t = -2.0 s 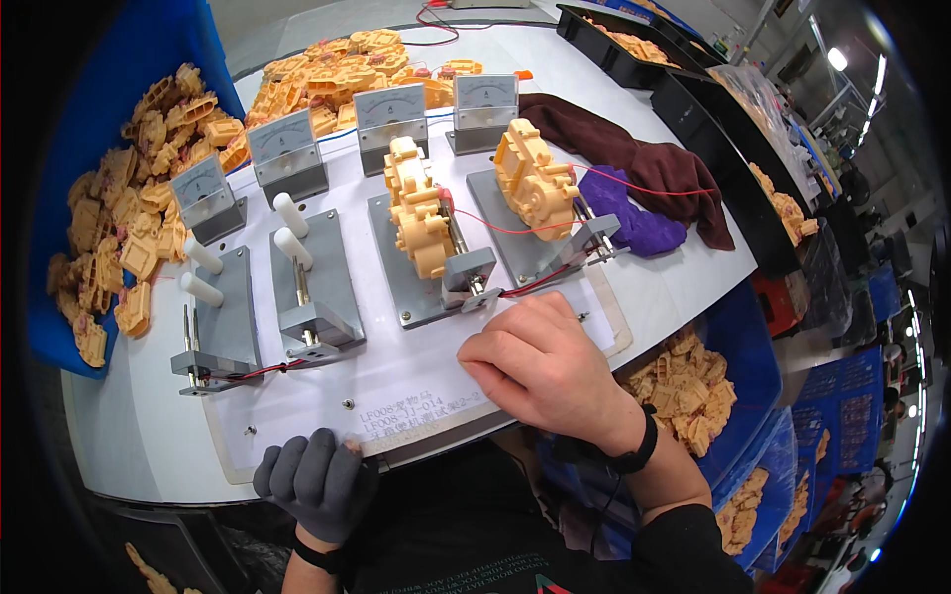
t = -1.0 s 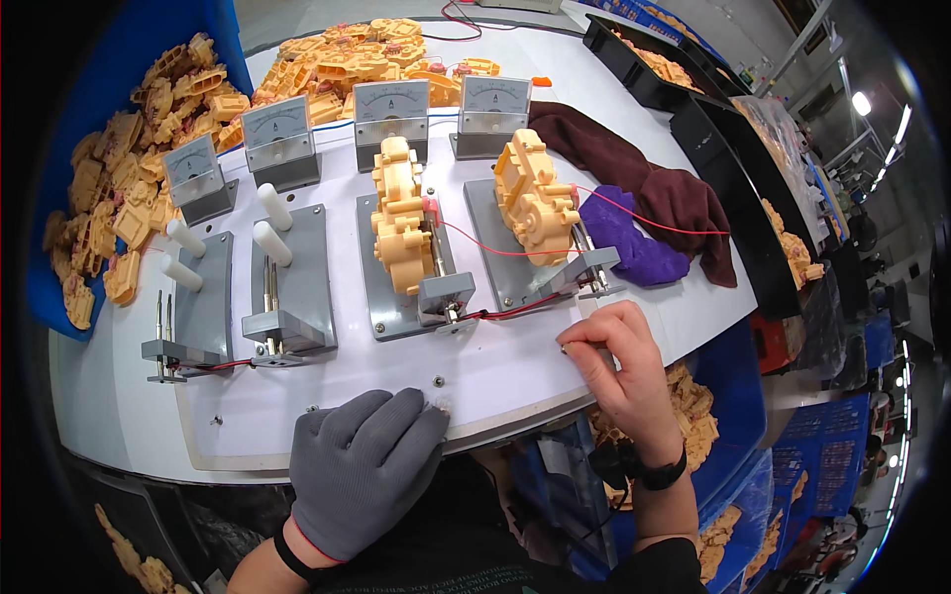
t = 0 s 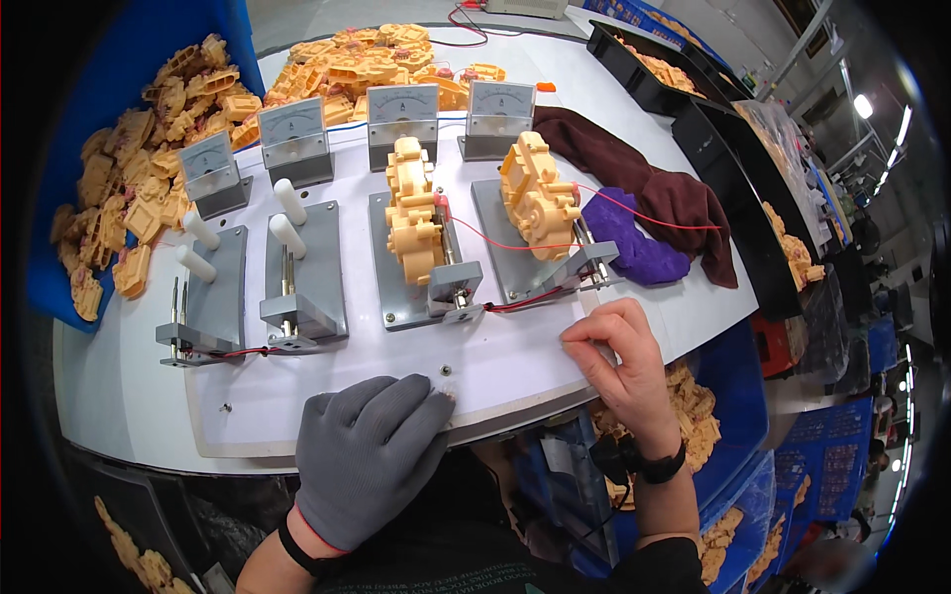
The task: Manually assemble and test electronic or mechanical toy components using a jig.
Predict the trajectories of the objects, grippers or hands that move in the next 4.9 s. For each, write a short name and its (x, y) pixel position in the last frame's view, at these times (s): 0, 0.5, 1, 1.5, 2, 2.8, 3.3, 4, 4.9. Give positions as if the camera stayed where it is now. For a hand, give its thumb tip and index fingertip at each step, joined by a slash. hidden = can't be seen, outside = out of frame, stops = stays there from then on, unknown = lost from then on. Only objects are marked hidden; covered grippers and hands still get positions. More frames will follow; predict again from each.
left hand: (436, 433)/(440, 403) (423, 434)/(445, 402) (433, 433)/(437, 404) (376, 434)/(395, 398) (388, 424)/(408, 388) (392, 425)/(413, 388) (421, 426)/(437, 396) (426, 428)/(441, 400) (421, 432)/(441, 403)
right hand: (567, 350)/(568, 337) (568, 347)/(572, 341) (569, 346)/(573, 337) (536, 340)/(543, 327) (549, 342)/(554, 331) (551, 333)/(558, 326) (572, 339)/(570, 325) (567, 341)/(570, 329) (449, 370)/(451, 357)

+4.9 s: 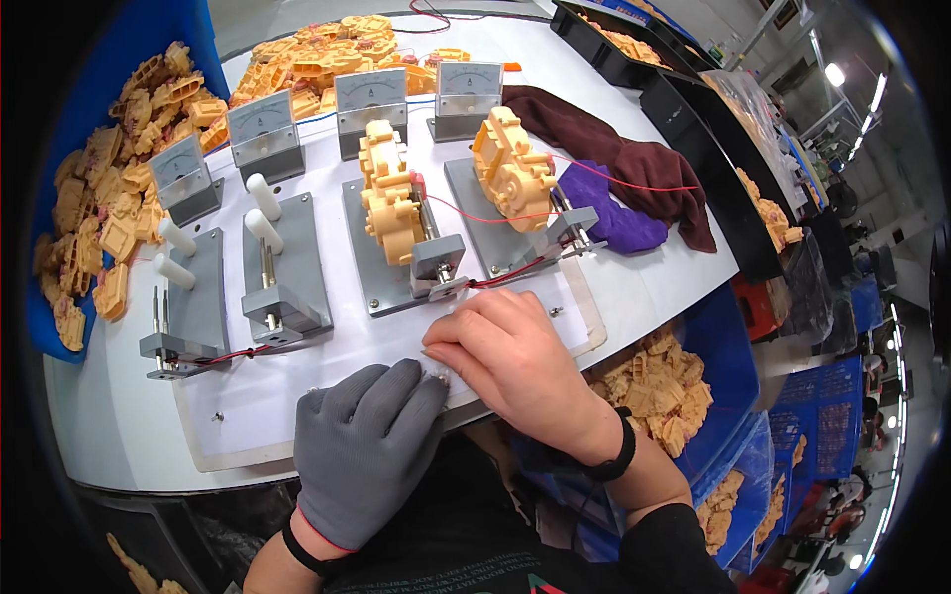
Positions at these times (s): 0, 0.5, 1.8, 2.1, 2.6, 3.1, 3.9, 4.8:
left hand: (415, 420)/(433, 387) (419, 416)/(428, 388) (422, 418)/(429, 385) (423, 417)/(431, 385) (430, 417)/(436, 384) (426, 427)/(438, 387) (393, 419)/(415, 379) (394, 420)/(414, 382)

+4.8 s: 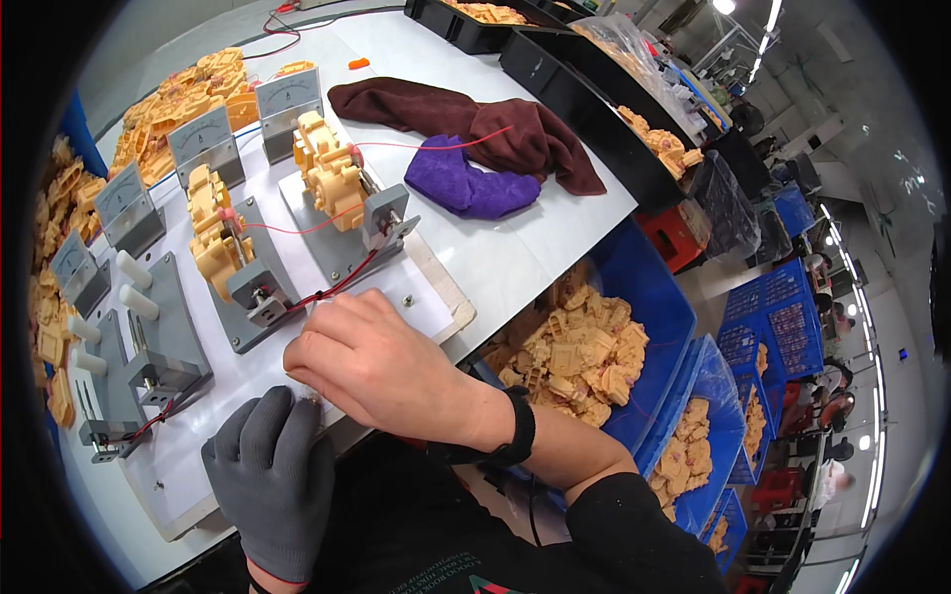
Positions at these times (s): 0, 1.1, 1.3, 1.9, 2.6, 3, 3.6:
yellow toy gearbox: (217, 233) (217, 233) (217, 233) (217, 233) (258, 251) (226, 206) (734, 348)
left hand: (304, 447)/(302, 407) (329, 459)/(321, 418) (320, 507)/(314, 460) (164, 331)/(167, 249) (231, 255)/(247, 236) (191, 237)/(213, 183) (326, 510)/(319, 487)
right hand: (302, 377)/(301, 365) (315, 362)/(313, 355) (313, 364)/(310, 356) (312, 370)/(312, 357) (293, 343)/(292, 306) (299, 353)/(299, 301) (724, 354)/(735, 345)

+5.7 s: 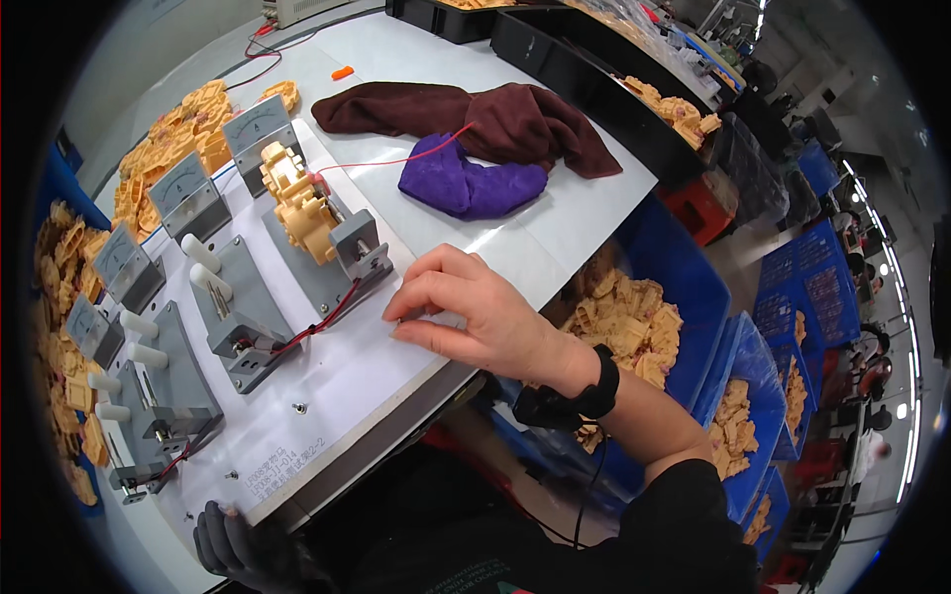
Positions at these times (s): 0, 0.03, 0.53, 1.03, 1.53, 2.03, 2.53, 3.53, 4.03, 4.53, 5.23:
yellow toy gearbox: (300, 202) (300, 202) (300, 202) (300, 202) (300, 202) (300, 202) (300, 202) (337, 195) (607, 313) hidden hidden
yellow toy gearbox: (94, 442) (94, 442) (94, 442) (94, 442) (94, 442) (94, 442) (94, 442) (94, 442) (94, 442) (102, 423) (133, 467)
left hand: (256, 523)/(221, 507) (256, 522)/(221, 507) (246, 523)/(218, 508) (250, 520)/(218, 504) (251, 519)/(221, 507) (251, 519)/(223, 505) (265, 516)/(234, 501) (300, 187)/(312, 166) (443, 563)/(429, 517) (99, 428)/(88, 416) (125, 465)/(124, 451)
right hand: (406, 339)/(393, 319) (406, 338)/(392, 319) (403, 338)/(391, 321) (403, 337)/(391, 320) (401, 340)/(392, 323) (403, 342)/(401, 329) (409, 337)/(416, 324) (376, 275)/(396, 251) (603, 321)/(621, 241) (746, 368)/(761, 358) (202, 506)/(158, 461)

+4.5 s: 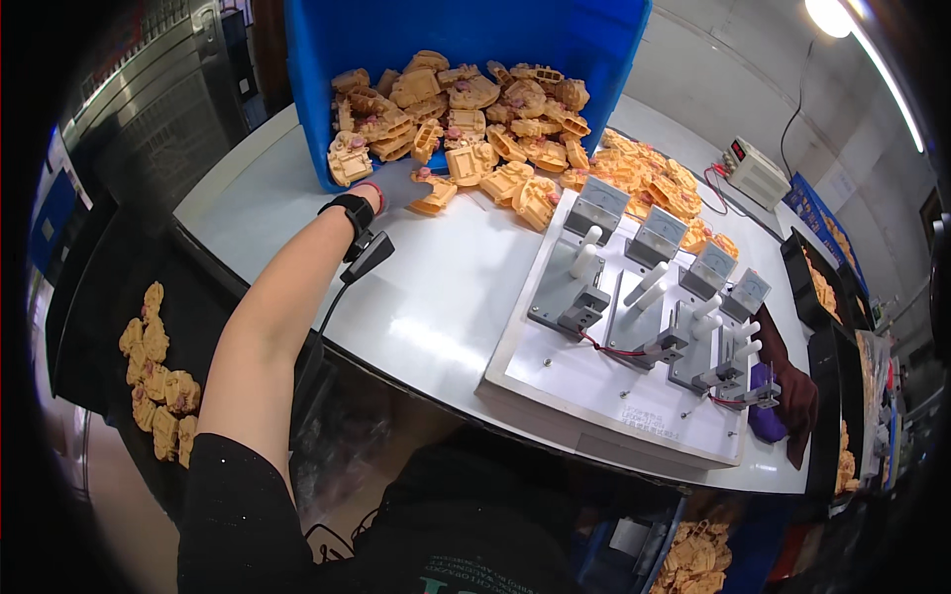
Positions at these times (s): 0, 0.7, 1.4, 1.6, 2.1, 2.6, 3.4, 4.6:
yellow toy gearbox: (431, 193) (433, 247) (544, 197) (561, 197) (599, 242) (587, 258) stops
yellow toy gearbox: (505, 183) (505, 183) (505, 183) (505, 183) (505, 183) (462, 184) (508, 172) (650, 227)
left hand: (433, 193)/(419, 170) (448, 242)/(432, 230) (531, 173)/(534, 178) (568, 181)/(548, 168) (605, 255)/(611, 211) (469, 209)/(468, 163) (529, 180)/(525, 133) (677, 181)/(660, 201)
right hand: outside (570, 370)/(598, 324) (554, 366)/(573, 329) (553, 365)/(573, 329) (551, 367)/(573, 327) (541, 374)/(549, 369) (571, 386)/(588, 372) (642, 364)/(674, 332)

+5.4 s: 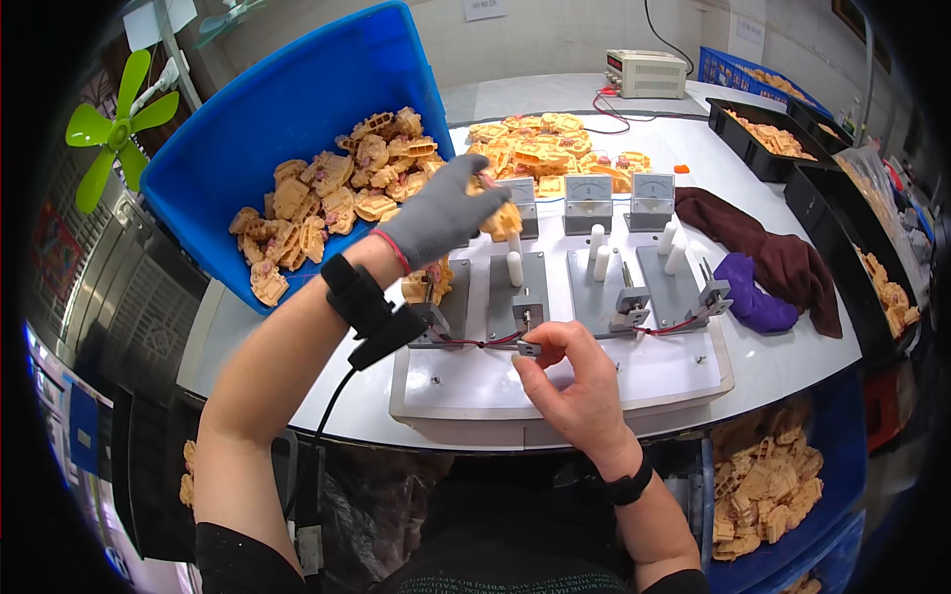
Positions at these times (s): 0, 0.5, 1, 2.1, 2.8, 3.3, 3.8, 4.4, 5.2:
yellow toy gearbox: (495, 208) (518, 247) (514, 269) stops
yellow toy gearbox: (387, 233) (387, 233) (387, 233) (413, 253) (341, 288) (473, 231) (534, 192) (567, 202) (595, 213)
left hand: (509, 195)/(485, 172) (523, 252)/(524, 216) (483, 257)/(501, 211) (414, 282)/(410, 250) (365, 295)/(347, 241) (475, 159)/(502, 185) (545, 135)/(550, 155) (590, 151)/(575, 168) (593, 235)/(602, 192)
right hand: (518, 363)/(532, 336) (520, 370)/(536, 341) (549, 351)/(566, 312) (579, 374)/(602, 340) (611, 370)/(639, 338) (631, 337)/(652, 305) (616, 334)/(637, 305) (607, 336)/(632, 303) (604, 337)/(632, 303)

